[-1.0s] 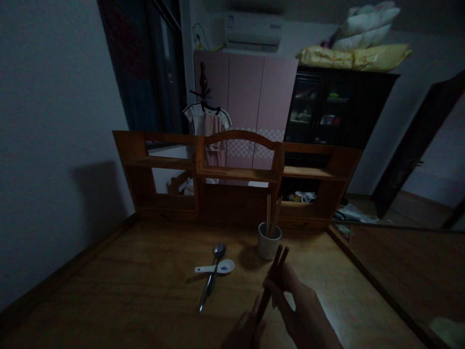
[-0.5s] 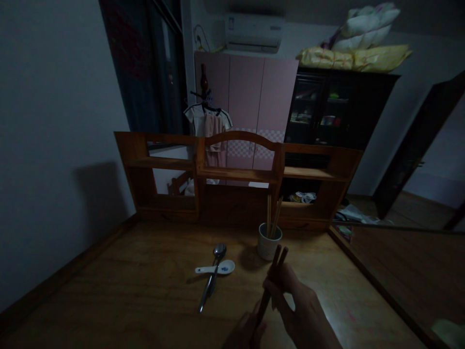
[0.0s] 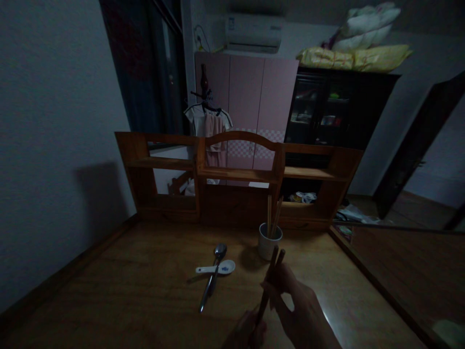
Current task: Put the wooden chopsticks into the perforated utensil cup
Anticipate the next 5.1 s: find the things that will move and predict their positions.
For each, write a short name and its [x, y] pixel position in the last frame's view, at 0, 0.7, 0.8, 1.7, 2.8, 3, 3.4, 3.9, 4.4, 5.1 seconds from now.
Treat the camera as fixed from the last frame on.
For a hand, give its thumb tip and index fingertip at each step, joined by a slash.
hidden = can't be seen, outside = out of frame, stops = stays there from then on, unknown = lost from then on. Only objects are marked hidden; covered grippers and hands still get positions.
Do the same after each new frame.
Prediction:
left hand: [263, 318]/[267, 319] [266, 319]/[268, 325] [265, 319]/[267, 327] [263, 319]/[269, 323] [265, 321]/[268, 317] [268, 325]/[268, 321] [262, 317]/[266, 315] [265, 318]/[268, 320] [265, 322]/[271, 324] [269, 323]/[274, 325]
right hand: [268, 285]/[266, 279] [261, 287]/[263, 289] [261, 287]/[263, 287] [263, 284]/[265, 287] [264, 284]/[265, 284] [261, 287]/[266, 285] [264, 284]/[265, 284] [270, 285]/[267, 283] [270, 292]/[265, 286] [274, 296]/[270, 298]

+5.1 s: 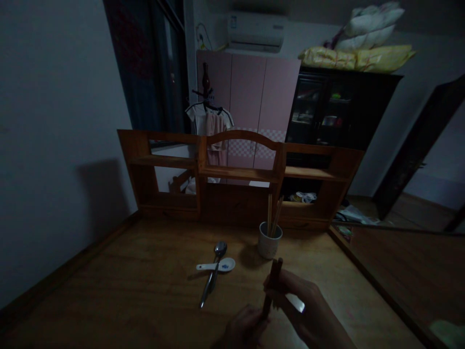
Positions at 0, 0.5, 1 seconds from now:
left hand: [268, 319]/[273, 322] [266, 320]/[271, 320] [246, 296]/[258, 305]

